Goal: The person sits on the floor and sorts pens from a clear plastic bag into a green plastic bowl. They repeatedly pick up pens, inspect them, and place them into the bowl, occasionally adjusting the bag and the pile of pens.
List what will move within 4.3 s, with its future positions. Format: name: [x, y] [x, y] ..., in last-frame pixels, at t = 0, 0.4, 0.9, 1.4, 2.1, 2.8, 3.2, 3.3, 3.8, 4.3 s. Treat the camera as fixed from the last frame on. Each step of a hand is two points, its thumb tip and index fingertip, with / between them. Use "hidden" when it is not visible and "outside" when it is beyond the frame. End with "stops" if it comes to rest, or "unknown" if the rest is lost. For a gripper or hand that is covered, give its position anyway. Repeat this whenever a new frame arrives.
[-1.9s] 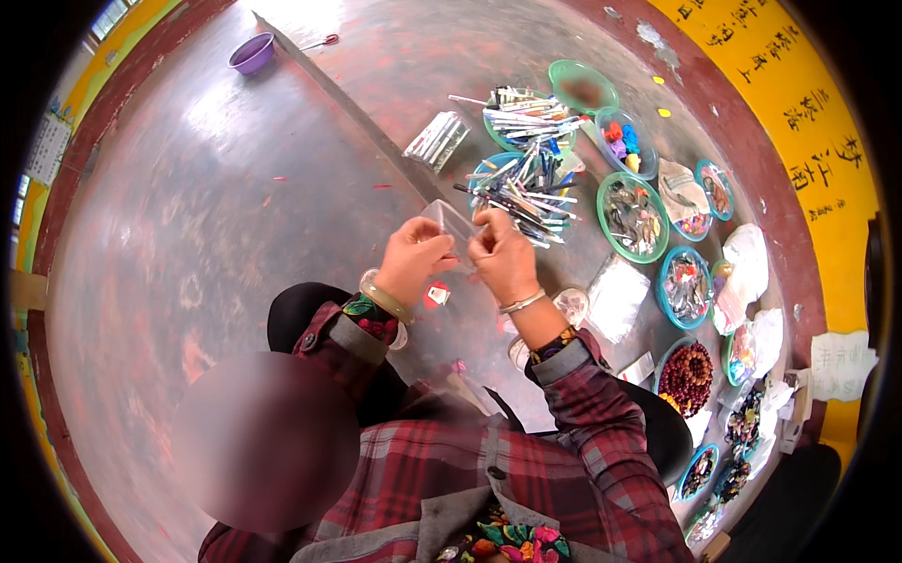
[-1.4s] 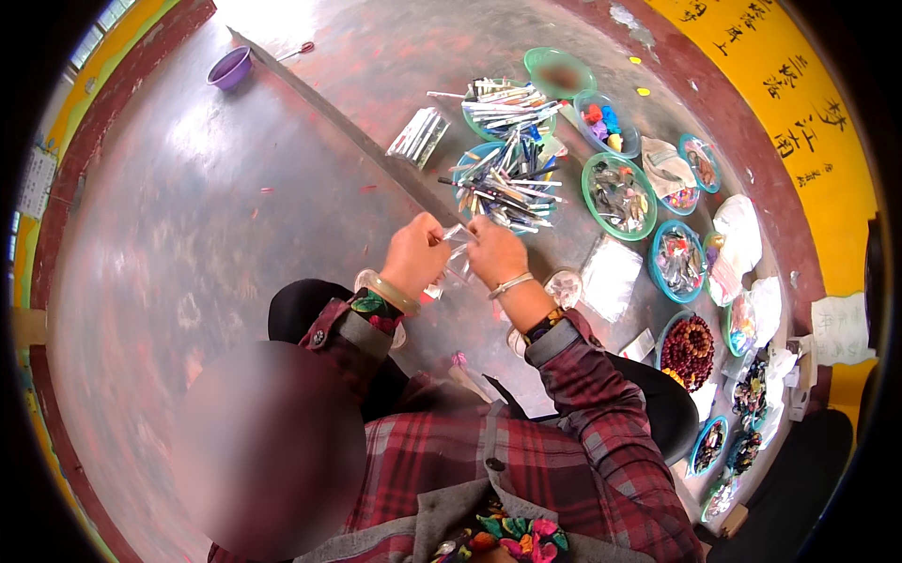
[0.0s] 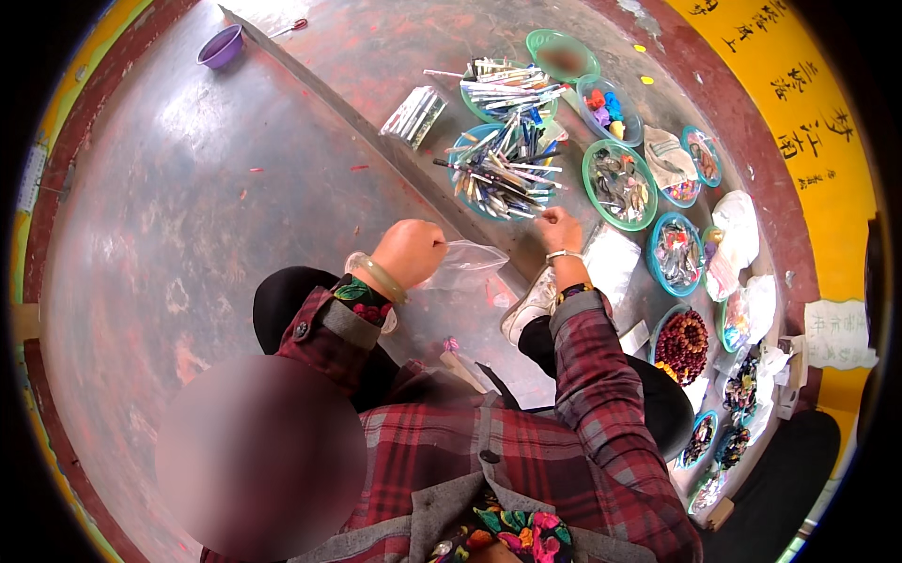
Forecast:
clear plastic zip bag: [465, 263] [471, 264] [463, 261] [457, 239] [468, 245] [464, 249] [464, 251] [464, 252] [473, 253] [471, 251]
cream-white pen: [519, 210] [519, 211] [575, 206] [521, 162] [473, 225] [475, 198] [447, 248] [444, 250] [448, 238] [443, 241]
left hand: [444, 245]/[438, 245] [447, 244]/[441, 244] [442, 240]/[437, 240] [432, 221]/[429, 222] [448, 228]/[447, 227] [463, 222]/[471, 217] [461, 219]/[471, 211] [461, 216]/[470, 208] [461, 207]/[473, 204] [462, 212]/[473, 219]
right hand: [537, 219]/[545, 215] [534, 217]/[537, 215] [618, 198]/[609, 196] [531, 176]/[512, 158] [492, 224]/[482, 223] [478, 199]/[487, 181] [479, 199]/[476, 187] [480, 198]/[475, 186] [479, 201]/[476, 193] [485, 196]/[486, 193]

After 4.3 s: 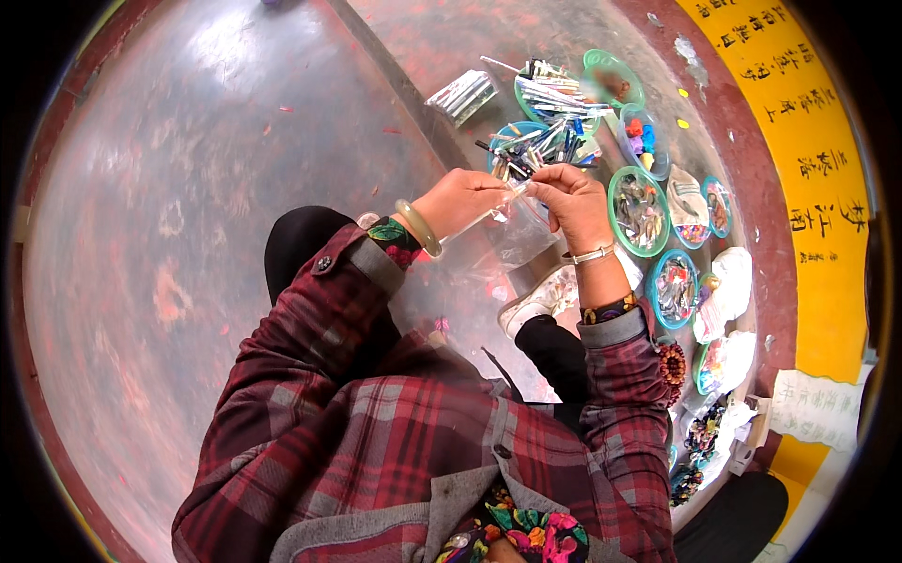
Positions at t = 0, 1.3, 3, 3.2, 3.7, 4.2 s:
clear plastic zip bag: [507, 232] [535, 216] [489, 165] [492, 177] [513, 218] [515, 218]
cream-white pen: [482, 217] [509, 210] [459, 164] [465, 173] [474, 215] [475, 213]
black pen with silver clip: hidden hidden [525, 175] [588, 169] [597, 159] [568, 165]
left hand: [509, 193]/[515, 203] [507, 223]/[510, 216] [475, 157]/[479, 152] [480, 168]/[485, 163] [501, 199]/[510, 194] [503, 200]/[511, 194]
right hand: [534, 184]/[534, 181] [546, 192]/[551, 191] [533, 179]/[533, 174] [593, 161]/[607, 144] [623, 155]/[649, 131] [586, 159]/[606, 132]

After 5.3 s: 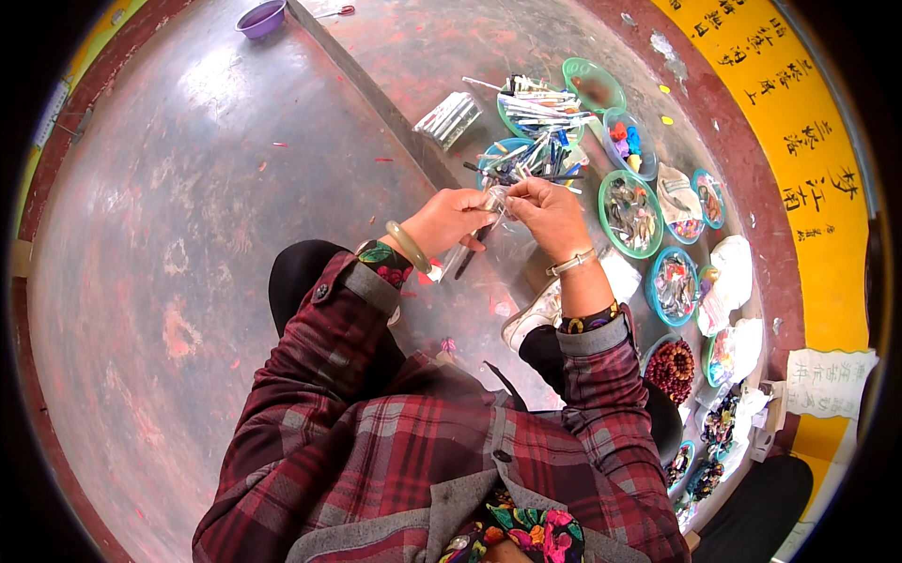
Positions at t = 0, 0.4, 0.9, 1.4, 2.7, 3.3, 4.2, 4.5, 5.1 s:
clear plastic zip bag: [496, 242] [491, 237] [508, 209] [503, 186] [494, 188] [485, 191] [493, 204] [504, 231] [509, 245]
cream-white pen: [468, 235] [465, 233] [470, 215] [496, 211] [451, 191] [445, 198] [453, 207] [459, 226] [470, 236]
black pen with silver clip: [476, 243] [472, 240] [482, 218] [507, 212] [456, 194] [449, 201] [457, 210] [463, 229] [472, 240]
white pen: hidden hidden hidden hidden hidden [550, 209] [589, 164] [549, 197] [554, 216]
left hand: [491, 217]/[499, 214] [492, 222]/[497, 217] [490, 202]/[499, 194] [470, 180]/[473, 178] [471, 182]/[475, 175] [464, 183]/[469, 177] [474, 196]/[479, 190] [484, 219]/[488, 215] [494, 234]/[498, 231]
right hand: [509, 201]/[509, 198] [512, 206]/[510, 199] [536, 194]/[546, 164] [528, 169]/[531, 166] [524, 215]/[528, 217] [581, 211]/[581, 212] [598, 171]/[585, 156] [597, 207]/[586, 193] [581, 210]/[576, 208]

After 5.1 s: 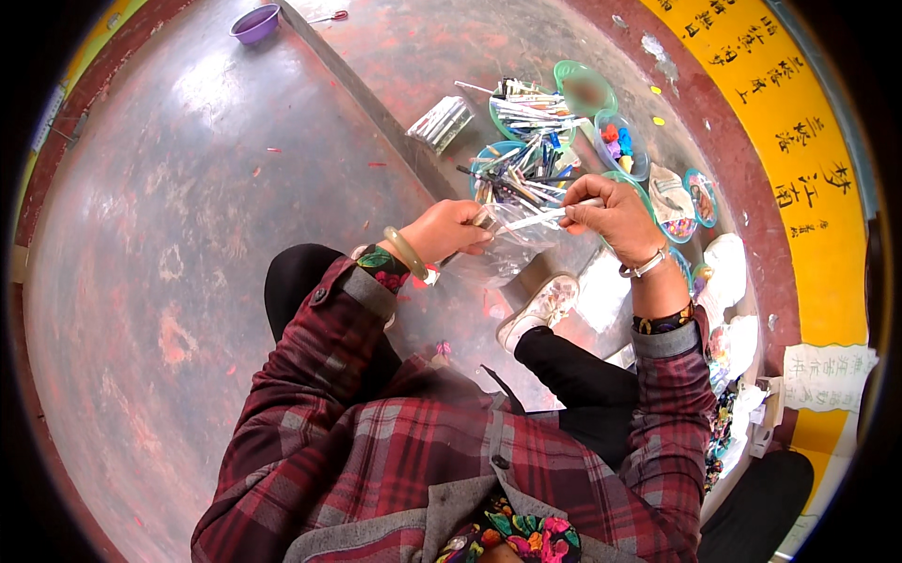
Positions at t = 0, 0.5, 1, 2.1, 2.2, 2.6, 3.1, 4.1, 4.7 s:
clear plastic zip bag: [503, 246] [510, 251] [510, 249] [462, 187] [467, 187] [472, 191] [472, 202] [491, 220] [506, 243]
cream-white pen: [464, 238] [471, 243] [476, 247] [429, 197] [431, 198] [438, 201] [440, 210] [456, 224] [459, 239]
black pen with silver clip: [467, 242] [475, 248] [482, 252] [434, 199] [437, 199] [443, 202] [445, 212] [461, 227] [465, 242]
white pen: [547, 217] [531, 222] [501, 248] [444, 201] [446, 201] [451, 204] [452, 215] [470, 230] [475, 245]
translucent white pen: hidden hidden hidden hidden hidden [523, 221] [543, 219] [567, 146] [574, 192]
left hand: [488, 236]/[492, 233] [497, 240]/[506, 235] [502, 238]/[515, 231] [449, 175]/[451, 172] [452, 175]/[453, 173] [462, 180]/[463, 177] [463, 191]/[465, 186] [477, 213]/[477, 209] [491, 233]/[502, 225]
right hand: [573, 210]/[569, 208] [555, 208]/[553, 200] [531, 221]/[528, 210] [542, 209]/[545, 204] [527, 226]/[533, 223] [524, 230]/[529, 232] [574, 215]/[571, 221] [598, 186]/[586, 161] [628, 180]/[626, 165]

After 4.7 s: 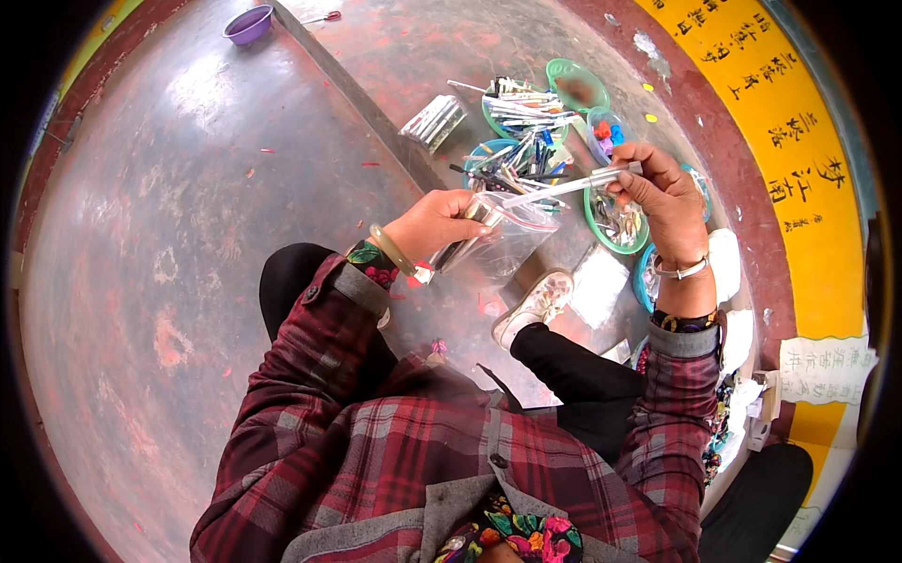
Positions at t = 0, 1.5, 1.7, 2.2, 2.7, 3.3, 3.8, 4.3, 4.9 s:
clear plastic zip bag: [500, 239] [499, 245] [498, 245] [499, 242] [502, 233] [505, 223] [463, 181] [475, 187] [469, 194]
cream-white pen: [454, 236] [463, 242] [462, 243] [460, 241] [463, 238] [463, 228] [423, 193] [435, 199] [429, 206]
black pen with silver clip: [459, 239] [470, 246] [469, 247] [467, 246] [472, 242] [470, 232] [434, 194] [443, 199] [437, 207]
white pen: [469, 242] [479, 249] [479, 249] [477, 248] [480, 243] [480, 233] [443, 193] [452, 200] [446, 207]
translucent white pen: [568, 187] [489, 253] [488, 255] [485, 254] [490, 246] [491, 236] [453, 193] [463, 201] [456, 208]
black pen: hidden hidden hidden hidden hidden hidden hidden [531, 222] [609, 205]
left hand: [486, 229]/[496, 222] [494, 234]/[508, 222] [494, 234]/[507, 223] [493, 229]/[505, 217] [488, 219]/[503, 200] [492, 224]/[507, 202] [452, 173]/[460, 162] [463, 180]/[470, 169] [461, 185]/[469, 174]
right hand: [621, 175]/[619, 160] [528, 215]/[530, 207] [522, 217]/[525, 211] [527, 200]/[535, 188] [527, 202]/[529, 199] [527, 183]/[526, 185] [536, 220]/[543, 213] [545, 222]/[545, 223] [645, 205]/[633, 203]

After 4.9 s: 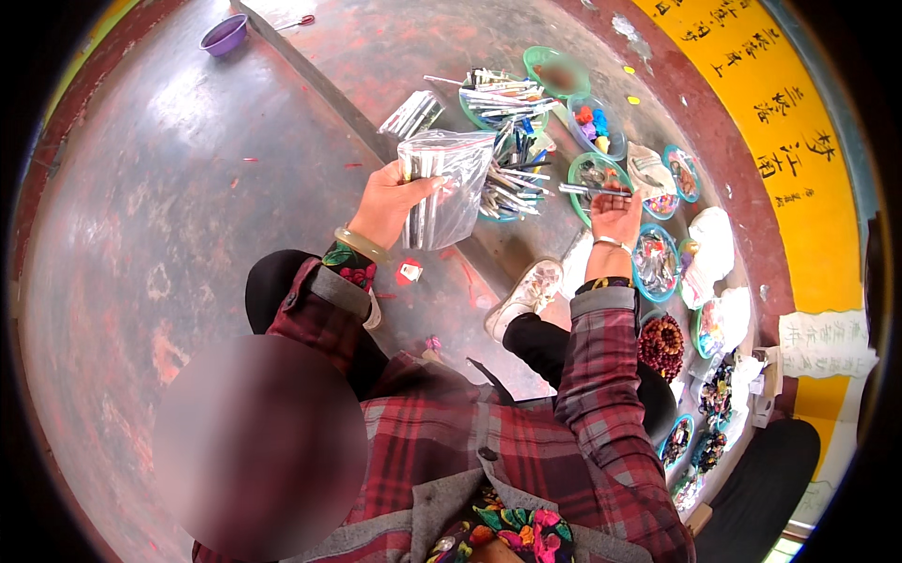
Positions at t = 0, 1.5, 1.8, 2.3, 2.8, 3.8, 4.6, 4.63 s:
clear plastic zip bag: [447, 187] [474, 237] [478, 245] [486, 250] [492, 255] [487, 252] [476, 235] [476, 234]
cream-white pen: [407, 203] [431, 235] [435, 239] [443, 245] [449, 249] [449, 247] [440, 239] [439, 237]
black pen with silver clip: [416, 203] [437, 240] [442, 243] [449, 249] [456, 253] [456, 251] [448, 243] [447, 242]
white pen: [424, 203] [445, 243] [450, 246] [456, 252] [462, 256] [463, 255] [457, 245] [456, 243]
translucent white pen: [434, 203] [454, 246] [458, 249] [464, 255] [469, 260] [470, 259] [465, 246] [464, 245]
black pen: [595, 190] [561, 192] [565, 199] [548, 219] [503, 247] [479, 267] [473, 251] [474, 249]
left hand: [437, 179]/[446, 167] [465, 233]/[476, 220] [470, 240]/[484, 225] [478, 246]/[490, 231] [482, 251]/[497, 236] [484, 246]/[496, 230] [478, 238]/[493, 210] [479, 238]/[493, 209]
right hand: [632, 188]/[619, 186] [612, 209]/[599, 189] [614, 196]/[608, 184] [585, 214]/[574, 206] [542, 227]/[539, 210] [521, 225]/[515, 218] [512, 212]/[517, 207] [512, 209]/[517, 204]

